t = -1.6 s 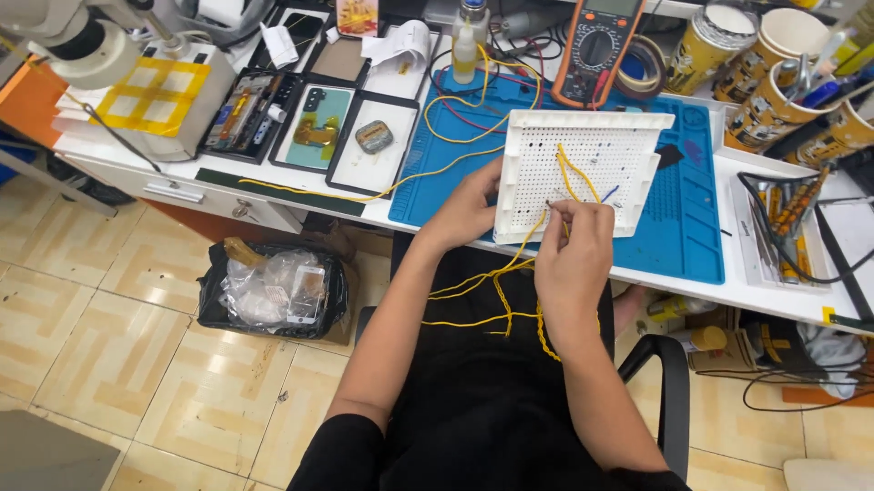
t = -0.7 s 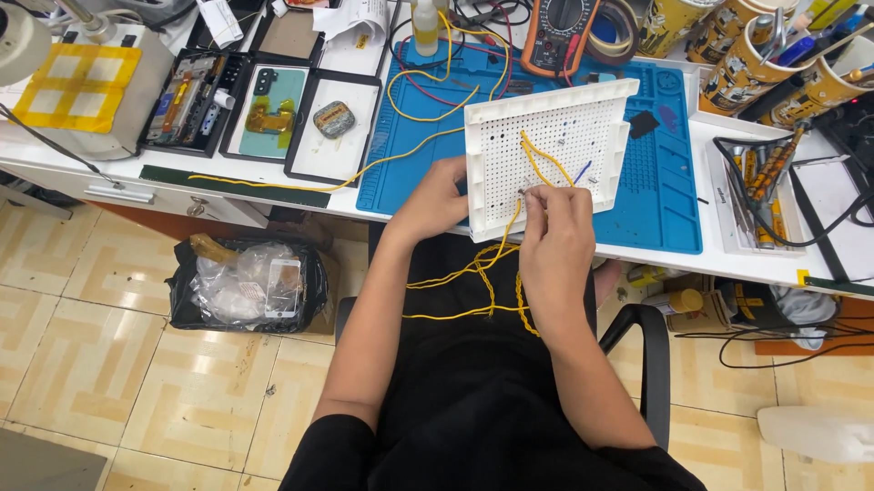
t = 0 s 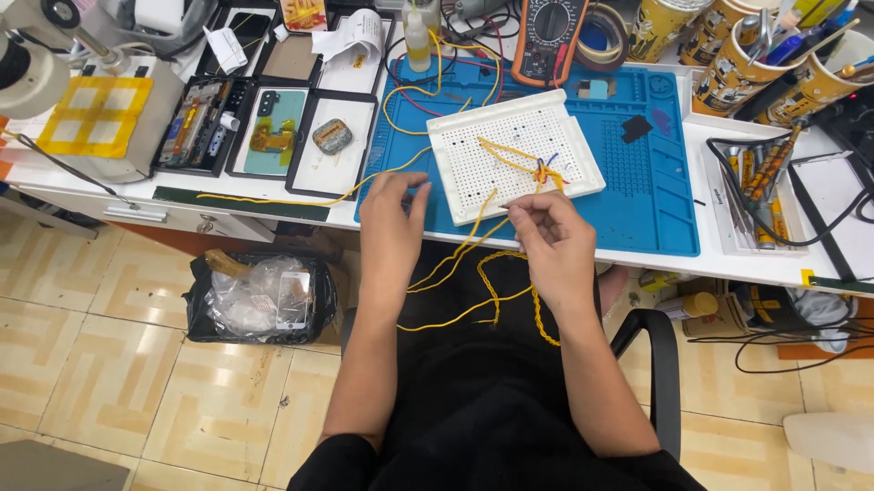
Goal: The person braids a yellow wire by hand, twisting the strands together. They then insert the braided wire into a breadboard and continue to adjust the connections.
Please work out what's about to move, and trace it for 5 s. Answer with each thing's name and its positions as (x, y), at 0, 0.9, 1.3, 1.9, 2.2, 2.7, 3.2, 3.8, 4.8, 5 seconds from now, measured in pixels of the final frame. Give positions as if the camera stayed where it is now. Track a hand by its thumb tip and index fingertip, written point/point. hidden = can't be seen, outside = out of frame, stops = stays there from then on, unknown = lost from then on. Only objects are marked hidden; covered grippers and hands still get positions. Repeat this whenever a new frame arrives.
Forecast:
yellow wire strands: (462, 252) (494, 253) (488, 252) (499, 263) (493, 245) (497, 261) (496, 252) (487, 249) (464, 254) (463, 254)
left hand: (428, 188)/(431, 176) (496, 271)/(499, 270) (487, 265)/(480, 260) (495, 281)/(506, 280) (488, 247)/(491, 248) (499, 282)/(504, 280) (505, 262)/(498, 262) (476, 247)/(478, 270) (457, 159)/(441, 171) (479, 172)/(461, 161)
right hand: (516, 208)/(513, 204) (505, 263)/(497, 260) (499, 257)/(496, 259) (497, 272)/(493, 279) (501, 252)/(498, 250) (496, 275)/(492, 281) (503, 262)/(495, 264) (496, 261)/(494, 258) (509, 236)/(503, 235) (515, 231)/(511, 229)

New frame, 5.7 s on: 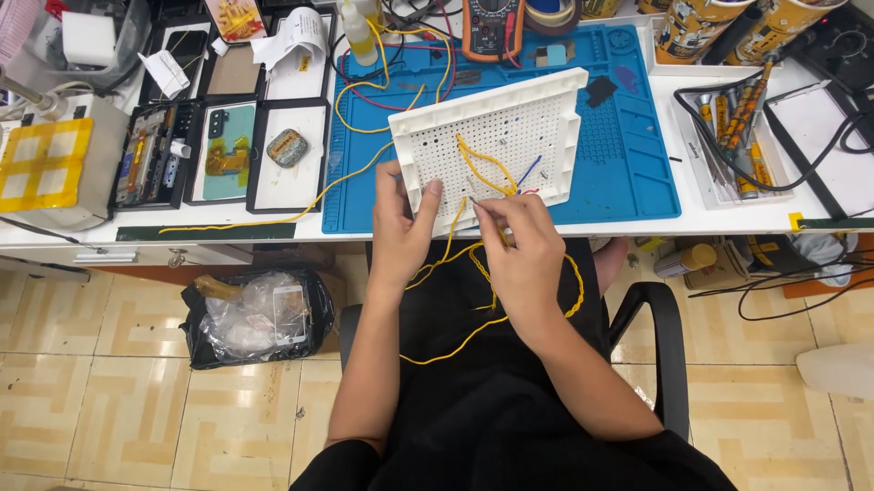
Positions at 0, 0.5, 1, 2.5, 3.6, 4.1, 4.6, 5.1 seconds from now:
yellow wire strands: (448, 259) (447, 261) (455, 266) (468, 271) (455, 273) (456, 274) (457, 265) (461, 256)
left hand: (436, 184)/(422, 173) (443, 196)/(424, 179) (452, 205)/(430, 185) (474, 215)/(461, 170) (456, 200)/(453, 177) (439, 183)/(445, 164) (451, 200)/(434, 171) (449, 190)/(432, 165)
right hand: (477, 211)/(480, 205) (475, 208)/(479, 202) (478, 209)/(482, 204) (498, 216)/(491, 202) (480, 204)/(480, 201) (475, 202)/(480, 203) (474, 227)/(475, 209) (494, 249)/(489, 236)

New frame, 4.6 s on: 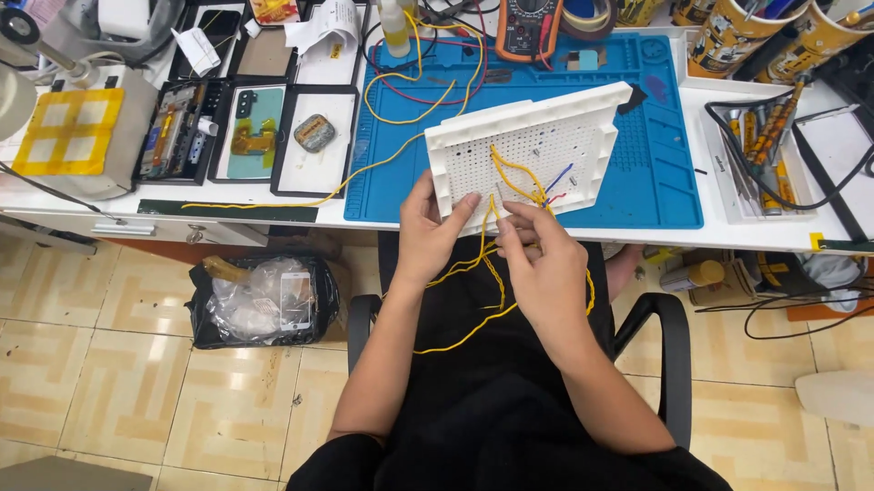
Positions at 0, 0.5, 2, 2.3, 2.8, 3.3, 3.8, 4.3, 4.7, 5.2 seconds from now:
white perforated breadboard: (526, 157) (519, 150) (504, 145) (499, 139) stops
yellow wire strands: (481, 261) (485, 252) (477, 243) (475, 242) (470, 226) (488, 226) (486, 221) (478, 222) (500, 231) (502, 235)
left hand: (478, 195)/(463, 166) (478, 186)/(462, 159) (470, 190)/(450, 161) (459, 197)/(427, 173) (455, 232)/(457, 216) (489, 232)/(475, 211) (479, 212)/(472, 206) (469, 208)/(489, 207) (498, 238)/(491, 206) (506, 233)/(495, 233)
right hand: (502, 224)/(503, 206) (520, 247)/(514, 234) (510, 232)/(503, 225) (508, 226)/(505, 208) (507, 214)/(504, 191) (506, 213)/(503, 186) (507, 209)/(507, 187) (498, 205)/(500, 194) (500, 211)/(498, 196) (506, 202)/(504, 189)

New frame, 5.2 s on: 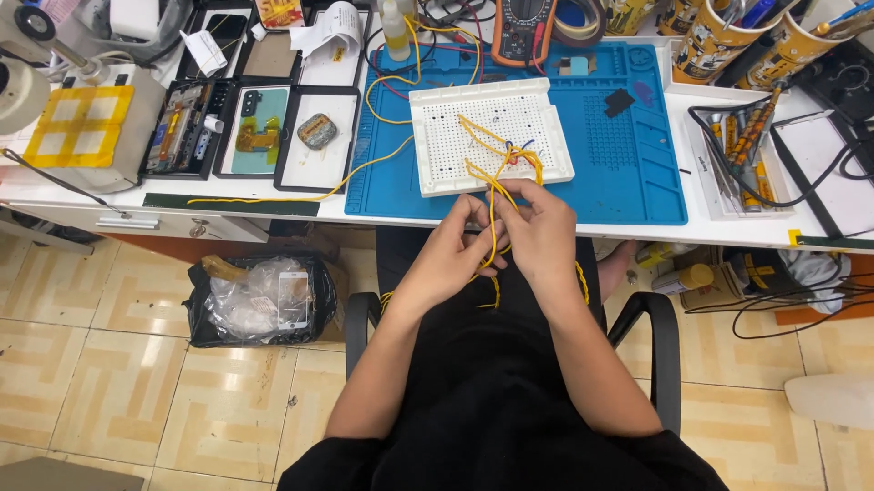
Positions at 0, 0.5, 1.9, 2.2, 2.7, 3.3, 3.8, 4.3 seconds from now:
yellow wire strands: (493, 229) (482, 220) (466, 203) (463, 213) (422, 248) (419, 252) (383, 284) (386, 291)
left hand: (497, 226)/(486, 227) (480, 226)/(463, 212) (440, 197)/(449, 195) (450, 200)/(457, 201) (396, 277)/(380, 295) (284, 347)/(301, 327) (152, 454)/(169, 431) outside/(110, 478)
right hand: (497, 197)/(495, 186) (495, 204)/(489, 189) (494, 200)/(478, 183) (483, 189)/(466, 202) (471, 185)/(470, 215) (515, 154)/(506, 175) (503, 169)/(501, 190) (502, 167)/(505, 191)

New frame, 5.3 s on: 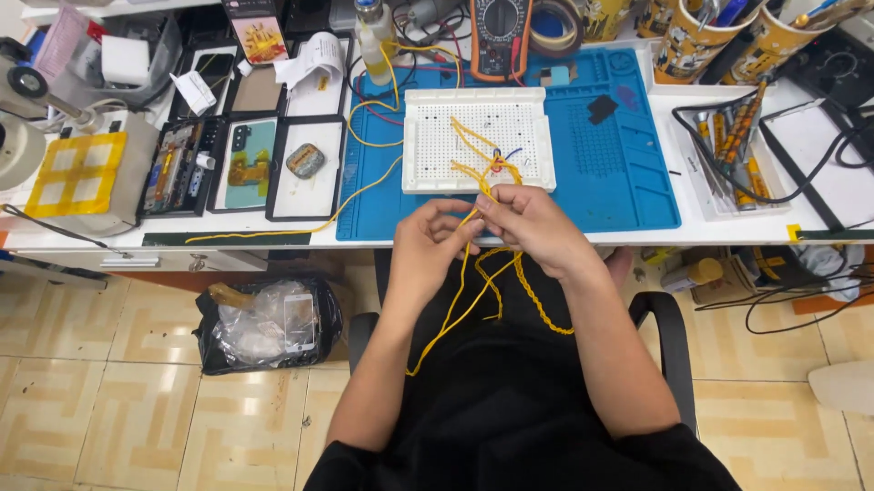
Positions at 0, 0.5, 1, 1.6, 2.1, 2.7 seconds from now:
yellow wire strands: (467, 243) (452, 242) (457, 247) (468, 241) (467, 227) (463, 226)
left hand: (480, 223)/(470, 206) (459, 214)/(465, 208) (466, 221)/(471, 207) (476, 222)/(460, 206) (461, 233)/(456, 220) (452, 226)/(462, 228)
right hand: (480, 198)/(482, 222) (499, 213)/(482, 201) (489, 214)/(482, 206) (472, 221)/(474, 203) (475, 217)/(472, 199) (476, 207)/(467, 190)

